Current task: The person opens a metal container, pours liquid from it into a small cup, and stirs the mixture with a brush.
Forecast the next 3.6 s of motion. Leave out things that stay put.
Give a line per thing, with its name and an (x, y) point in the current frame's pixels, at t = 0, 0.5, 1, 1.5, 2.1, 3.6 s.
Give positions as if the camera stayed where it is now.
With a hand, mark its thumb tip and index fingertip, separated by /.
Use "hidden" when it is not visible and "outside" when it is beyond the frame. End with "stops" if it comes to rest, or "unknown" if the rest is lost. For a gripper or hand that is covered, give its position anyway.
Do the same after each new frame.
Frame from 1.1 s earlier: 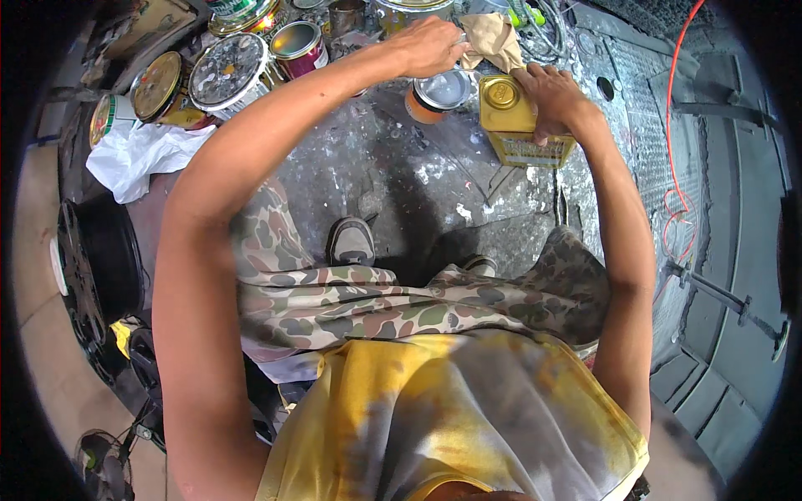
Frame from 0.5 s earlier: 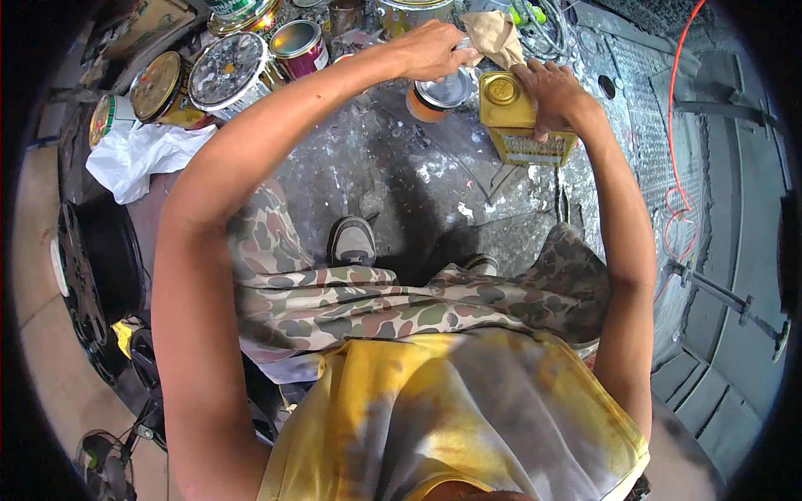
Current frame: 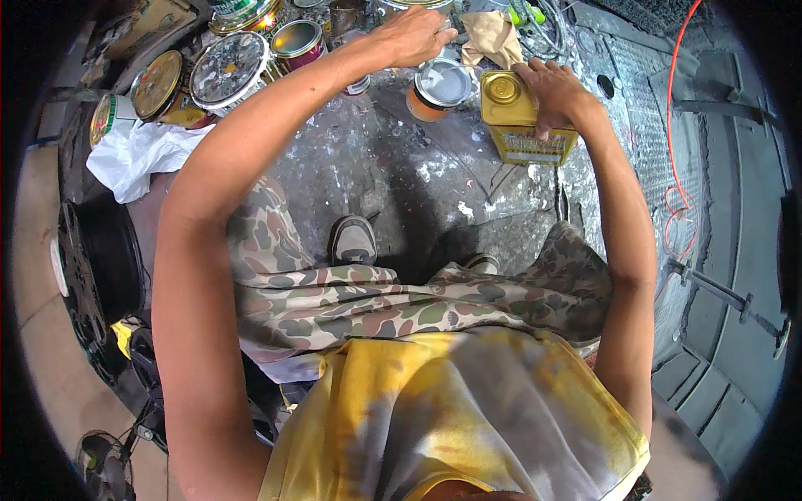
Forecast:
small stirring brush: (434, 65) (432, 67) (432, 65) (432, 66) (431, 66) (451, 65)
left hand: (451, 35)/(425, 42) (453, 34)/(424, 41) (453, 33)/(426, 41) (452, 34)/(427, 41) (453, 34)/(428, 42) (464, 46)/(449, 53)

